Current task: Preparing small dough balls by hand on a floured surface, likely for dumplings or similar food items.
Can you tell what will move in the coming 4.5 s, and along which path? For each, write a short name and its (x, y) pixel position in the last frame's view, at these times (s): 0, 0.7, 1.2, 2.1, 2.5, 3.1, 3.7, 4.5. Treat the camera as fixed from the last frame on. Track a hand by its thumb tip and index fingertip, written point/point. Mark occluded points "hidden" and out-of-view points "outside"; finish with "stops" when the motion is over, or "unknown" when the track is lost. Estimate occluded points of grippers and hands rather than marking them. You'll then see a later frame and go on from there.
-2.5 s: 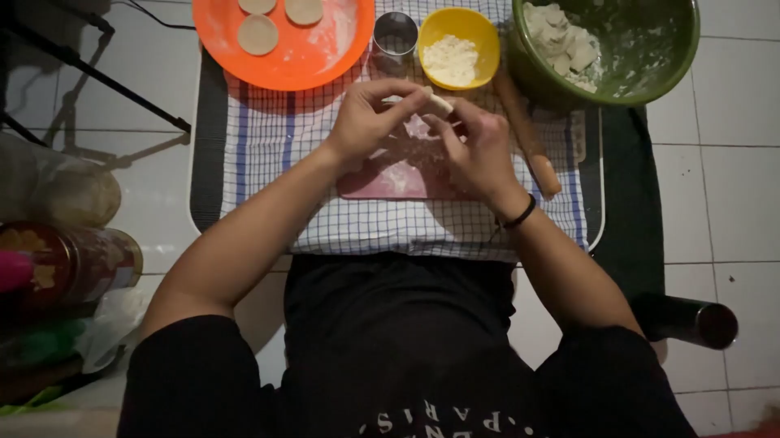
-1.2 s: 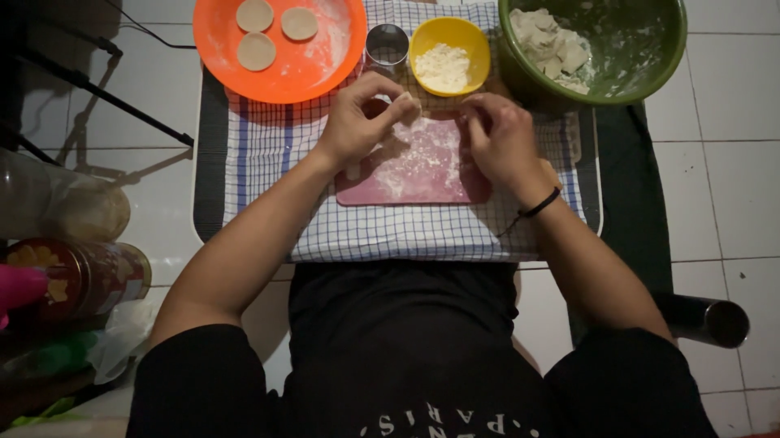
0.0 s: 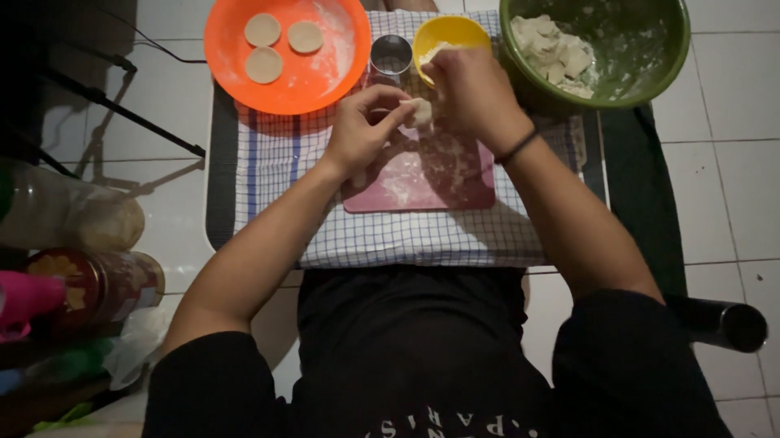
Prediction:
small flat dough disc: (419, 113) (431, 120) (444, 114) (440, 113) (440, 114) (431, 124) (421, 128) (425, 127)
left hand: (411, 113)/(413, 105) (403, 109)/(401, 102) (410, 55)/(410, 49) (433, 55)/(419, 41) (417, 55)/(427, 57) (424, 140)/(428, 117) (418, 136)/(421, 128) (421, 128)/(424, 113)
right hand: (431, 72)/(441, 82) (434, 130)/(435, 125) (444, 123)/(440, 122) (443, 125)/(439, 121) (442, 124)/(437, 122) (432, 136)/(433, 123) (419, 140)/(427, 153) (417, 144)/(431, 151)

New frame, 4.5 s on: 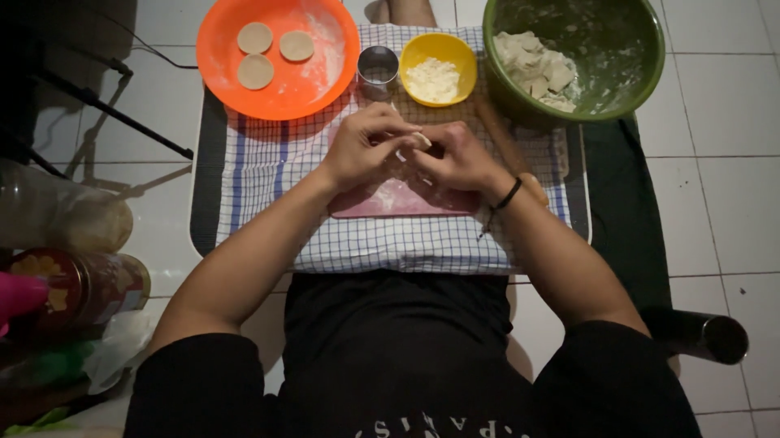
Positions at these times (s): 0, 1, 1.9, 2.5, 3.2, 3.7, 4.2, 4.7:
small flat dough disc: (418, 141) (413, 142) (420, 140) (417, 125) (418, 140) stops
left hand: (415, 141)/(417, 127) (414, 144)/(416, 135) (416, 134)/(419, 124) (408, 122)/(404, 116) (417, 137)/(416, 130) (417, 129)/(416, 122) (412, 129)/(414, 121) (410, 136)/(413, 130)
right hand: (410, 157)/(424, 164) (408, 161)/(421, 172) (409, 155)/(430, 167) (404, 148)/(428, 164) (408, 152)/(425, 167) (409, 152)/(429, 171) (414, 146)/(416, 157) (410, 150)/(411, 154)

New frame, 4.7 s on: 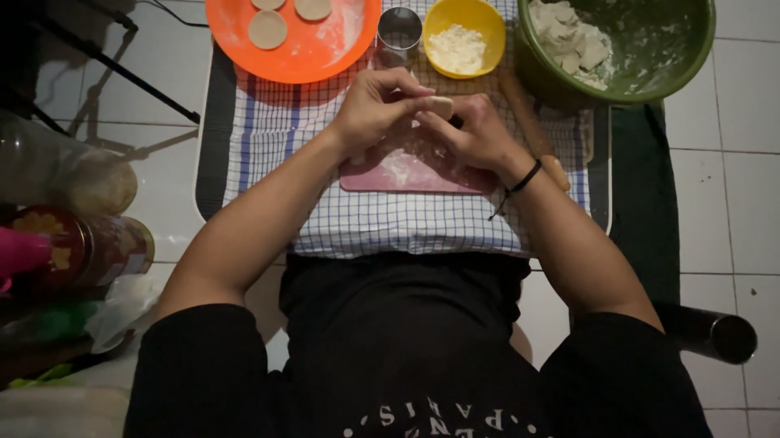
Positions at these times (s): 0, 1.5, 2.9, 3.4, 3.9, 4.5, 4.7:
small flat dough disc: (439, 107) (425, 102) (431, 105) (430, 93) (425, 96) (436, 92) (431, 89)
left hand: (427, 106)/(430, 99) (421, 95)/(424, 92) (434, 111)/(435, 101) (426, 90)/(427, 92) (423, 86)/(422, 71) (430, 108)/(434, 90) (431, 92)/(433, 88)
right hand: (425, 121)/(426, 126) (422, 129)/(426, 132) (430, 124)/(428, 130) (432, 111)/(428, 105) (430, 117)/(434, 93) (445, 99)/(444, 91) (436, 97)/(435, 93)

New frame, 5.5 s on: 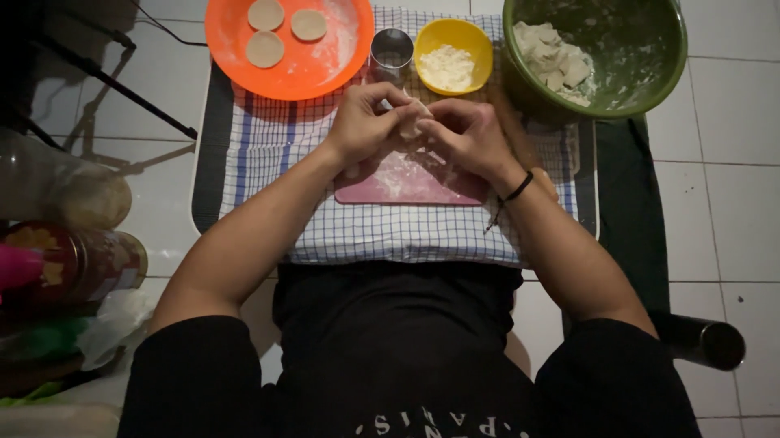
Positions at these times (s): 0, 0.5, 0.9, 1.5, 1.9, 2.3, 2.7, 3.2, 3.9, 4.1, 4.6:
left hand: (416, 113)/(417, 113) (426, 117)/(432, 99) (423, 115)/(424, 102) (426, 117)/(423, 96) (417, 117)/(413, 106) (423, 113)/(424, 92) (419, 114)/(417, 102) (424, 124)/(421, 115) (427, 115)/(426, 106) (425, 117)/(422, 107) (428, 123)/(428, 105)

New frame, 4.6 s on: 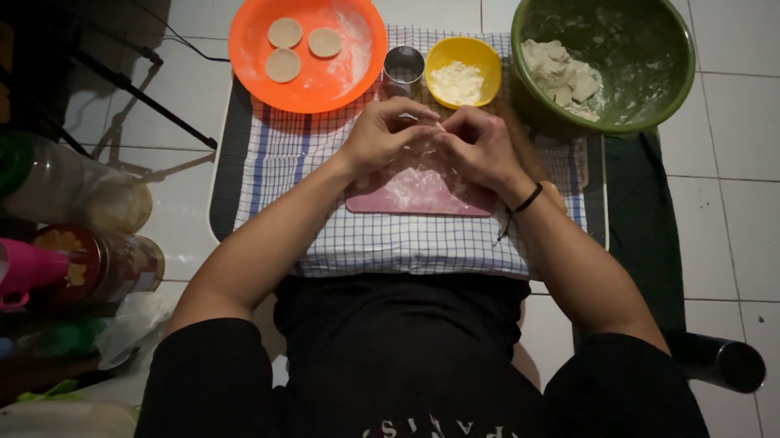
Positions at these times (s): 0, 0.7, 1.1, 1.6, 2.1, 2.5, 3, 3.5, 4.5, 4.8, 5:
left hand: (438, 138)/(438, 120) (435, 141)/(431, 123) (434, 150)/(430, 134) (435, 144)/(425, 143) (433, 132)/(431, 129) (432, 133)/(432, 129) (428, 122)/(427, 124) (433, 141)/(430, 128) (426, 127)/(424, 124) (432, 131)/(433, 119) (433, 129)/(435, 115)
right hand: (433, 141)/(436, 133) (435, 135)/(441, 130) (433, 135)/(434, 132) (437, 135)/(436, 134) (437, 135)/(437, 135) (434, 149)/(436, 146) (421, 158)/(426, 148) (425, 154)/(435, 151) (425, 140)/(428, 148) (437, 131)/(432, 146) (431, 140)/(430, 149)

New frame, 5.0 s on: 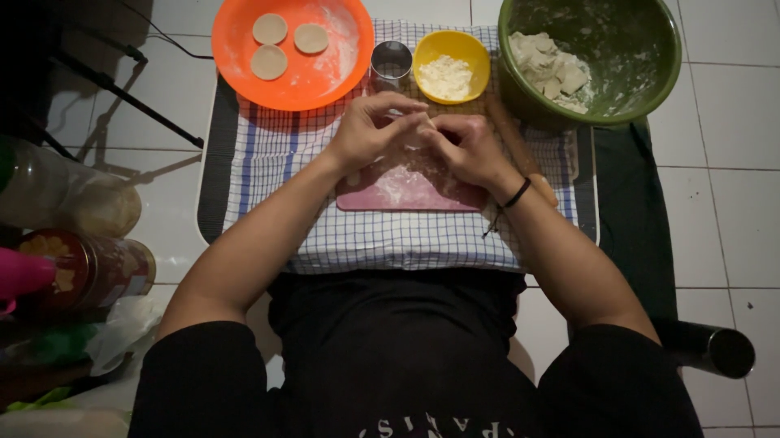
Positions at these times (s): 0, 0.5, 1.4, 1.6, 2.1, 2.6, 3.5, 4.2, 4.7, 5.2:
left hand: (425, 121)/(427, 107) (425, 129)/(424, 119) (420, 130)/(409, 122) (423, 122)/(420, 118) (416, 127)/(410, 123) (426, 140)/(422, 130) (425, 133)/(413, 127) (428, 113)/(423, 120) (427, 116)/(429, 111) (425, 136)/(413, 130)
right hand: (424, 132)/(423, 141) (425, 133)/(420, 139) (409, 151)/(413, 142) (419, 139)/(426, 143) (404, 152)/(423, 151) (425, 145)/(431, 157) (413, 145)/(428, 155) (420, 139)/(439, 159) (426, 129)/(442, 155) (429, 116)/(431, 137)

